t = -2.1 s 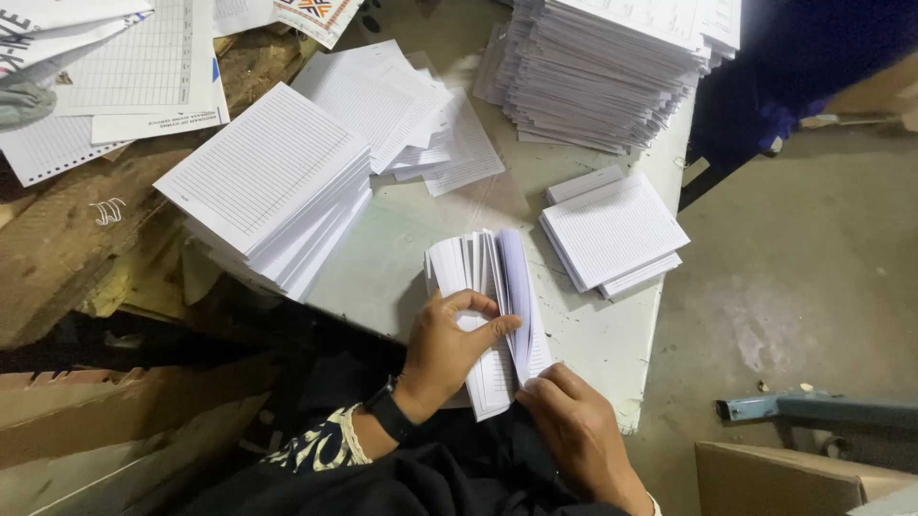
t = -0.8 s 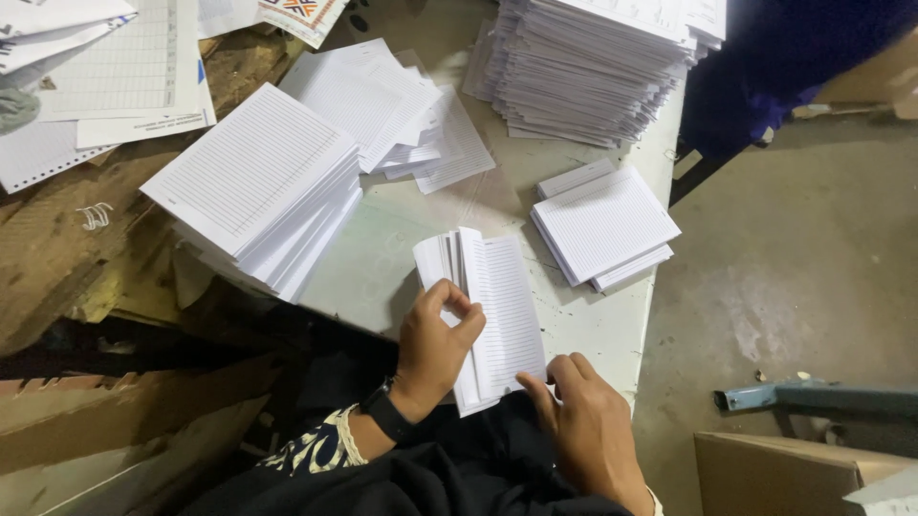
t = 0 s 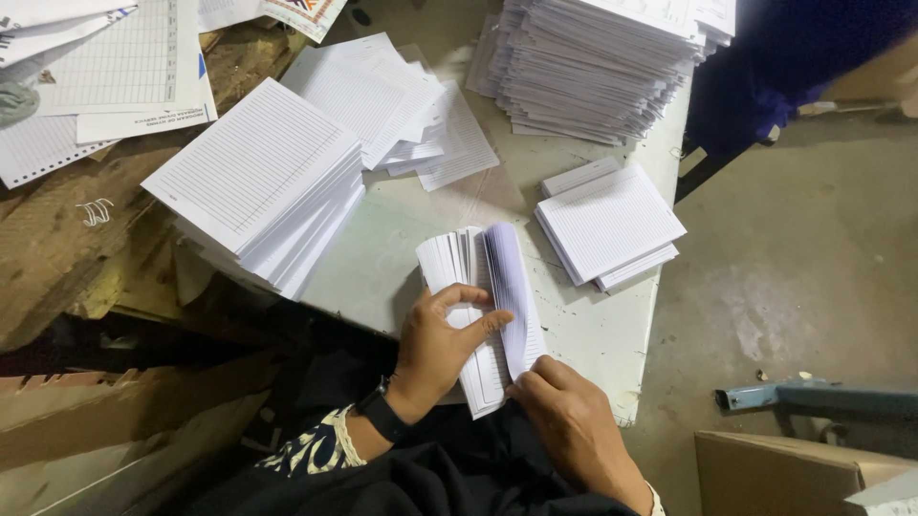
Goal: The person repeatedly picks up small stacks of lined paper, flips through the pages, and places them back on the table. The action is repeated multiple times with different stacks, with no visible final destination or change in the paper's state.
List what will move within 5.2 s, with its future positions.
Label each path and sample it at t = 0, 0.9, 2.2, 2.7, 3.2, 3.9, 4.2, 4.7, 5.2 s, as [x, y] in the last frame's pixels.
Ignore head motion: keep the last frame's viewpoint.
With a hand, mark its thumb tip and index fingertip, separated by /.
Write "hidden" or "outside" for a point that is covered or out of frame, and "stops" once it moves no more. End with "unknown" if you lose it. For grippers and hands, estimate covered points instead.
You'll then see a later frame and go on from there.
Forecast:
left hand: [508, 317]/[488, 301] [472, 305]/[458, 291] [486, 300]/[477, 312] [497, 306]/[489, 295] [508, 311]/[486, 294] [480, 304]/[470, 308] [480, 305]/[488, 290] [508, 312]/[484, 295] [497, 304]/[482, 301]
right hand: [518, 391]/[530, 406] [528, 379]/[549, 397] [528, 379]/[542, 395] [515, 388]/[535, 405] [516, 388]/[531, 404] [522, 380]/[552, 394] [514, 389]/[532, 404] stops

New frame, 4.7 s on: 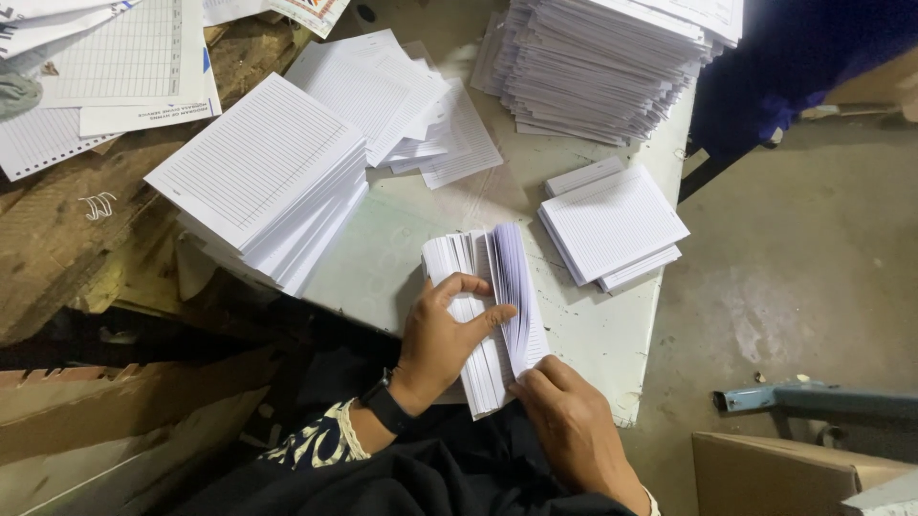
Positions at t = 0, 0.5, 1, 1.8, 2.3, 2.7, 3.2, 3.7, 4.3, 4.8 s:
thin bundle of lined paper: [493, 318] [494, 318] [494, 321] [496, 321] [494, 316] [522, 320] [527, 329] [485, 301] [491, 298] [478, 292]
left hand: [512, 312]/[488, 294] [501, 303]/[486, 300] [494, 299]/[483, 302] [485, 297]/[485, 282] [439, 297]/[406, 242] [480, 331]/[464, 308] [480, 336]/[470, 317] [458, 308]/[443, 267] [468, 312]/[460, 278] [457, 307]/[451, 288]
right hand: [518, 387]/[533, 403] [519, 389]/[535, 405] [520, 388]/[536, 404] [531, 342]/[522, 307] [533, 335]/[542, 311] [537, 338]/[556, 301] [531, 343]/[551, 316] [533, 355]/[535, 347] [543, 353]/[537, 340] [620, 310]/[616, 297]

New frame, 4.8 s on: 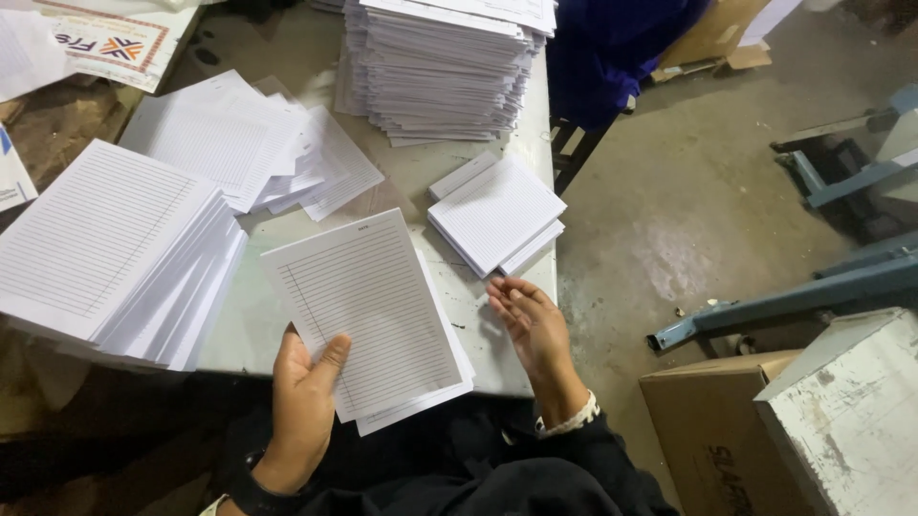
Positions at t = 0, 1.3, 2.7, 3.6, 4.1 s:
thin bundle of lined paper: [364, 315] [310, 334] [326, 338] [324, 335] [377, 311]
small stack of white paper: [498, 212] [504, 216] [512, 240] [493, 212] [496, 214]
left hand: [344, 336]/[337, 318] [286, 354]/[275, 316] [301, 360]/[293, 321] [299, 354]/[288, 315] [354, 327]/[342, 305]
right hand: [512, 293]/[506, 283] [512, 263]/[511, 254] [525, 296]/[529, 284] [499, 250]/[499, 263] [460, 370]/[451, 348]

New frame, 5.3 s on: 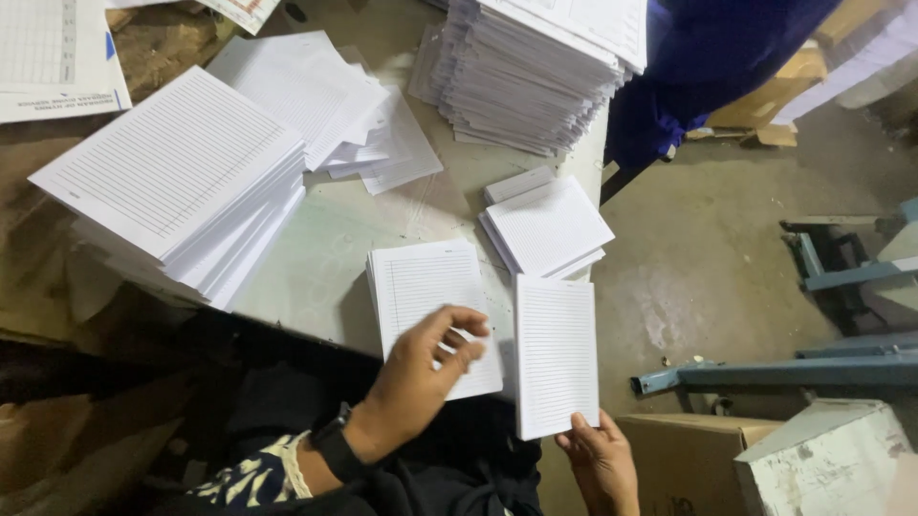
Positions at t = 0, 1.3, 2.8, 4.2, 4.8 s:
thin bundle of lined paper: [556, 355] [538, 355] stops
left hand: [483, 347]/[486, 327] [412, 360]/[385, 294] [462, 293]/[451, 297] [475, 312]/[420, 245] [477, 311]/[445, 294]
right hand: [574, 415]/[572, 398] [490, 385]/[503, 361] [484, 377]/[505, 384] [482, 385]/[495, 392] [481, 386]/[497, 395]

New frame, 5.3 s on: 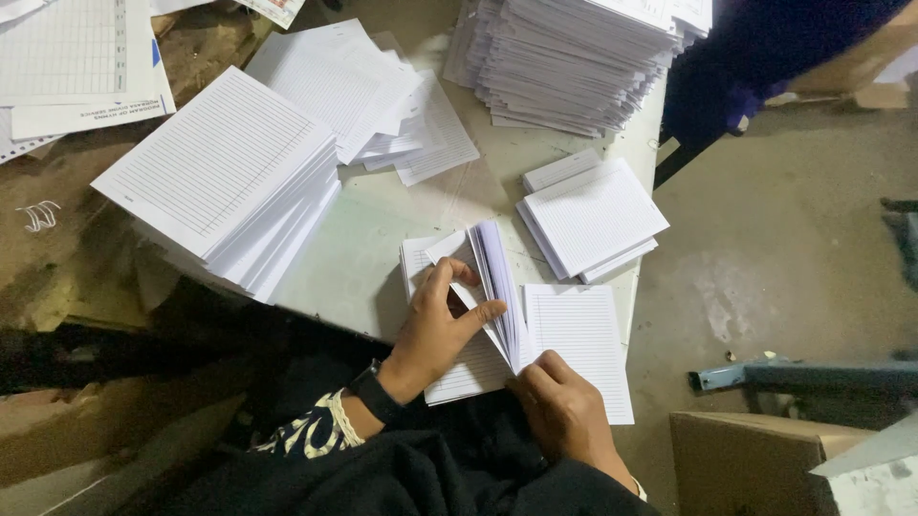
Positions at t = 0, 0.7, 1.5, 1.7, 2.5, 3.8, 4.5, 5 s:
left hand: [502, 305]/[472, 286] [485, 299]/[479, 282] [504, 305]/[473, 285] [504, 306]/[472, 285] [501, 307]/[471, 282] [496, 301]/[461, 262] stops
right hand: [518, 382]/[535, 396] [515, 382]/[532, 393] [514, 383]/[527, 387] [515, 384]/[523, 382] [515, 383]/[533, 393] [516, 382]/[531, 388] [517, 378]/[538, 394] [517, 378]/[536, 394]

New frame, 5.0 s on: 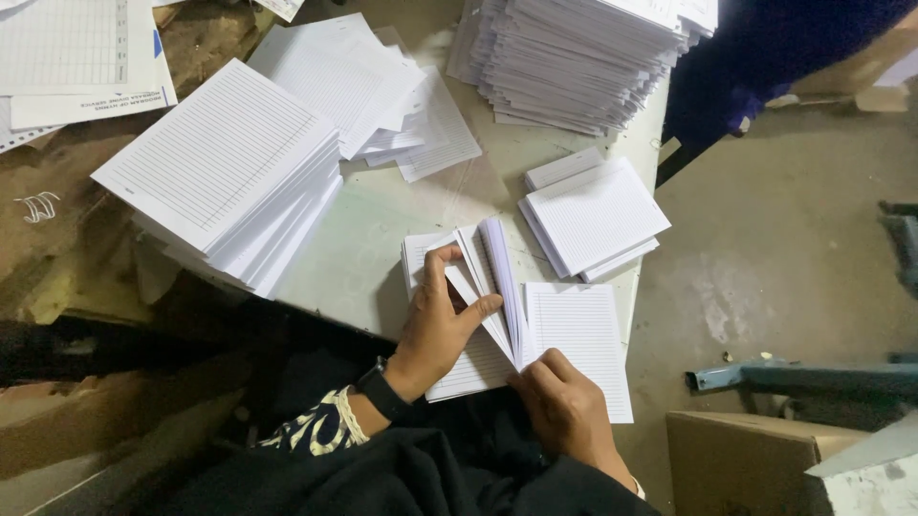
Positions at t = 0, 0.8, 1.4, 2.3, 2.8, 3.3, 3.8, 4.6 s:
left hand: [496, 299]/[460, 256] [496, 300]/[459, 255] [496, 301]/[457, 227] [507, 302]/[472, 269] [506, 302]/[472, 269] [503, 301]/[471, 268] [502, 299]/[471, 268] [491, 300]/[481, 264]

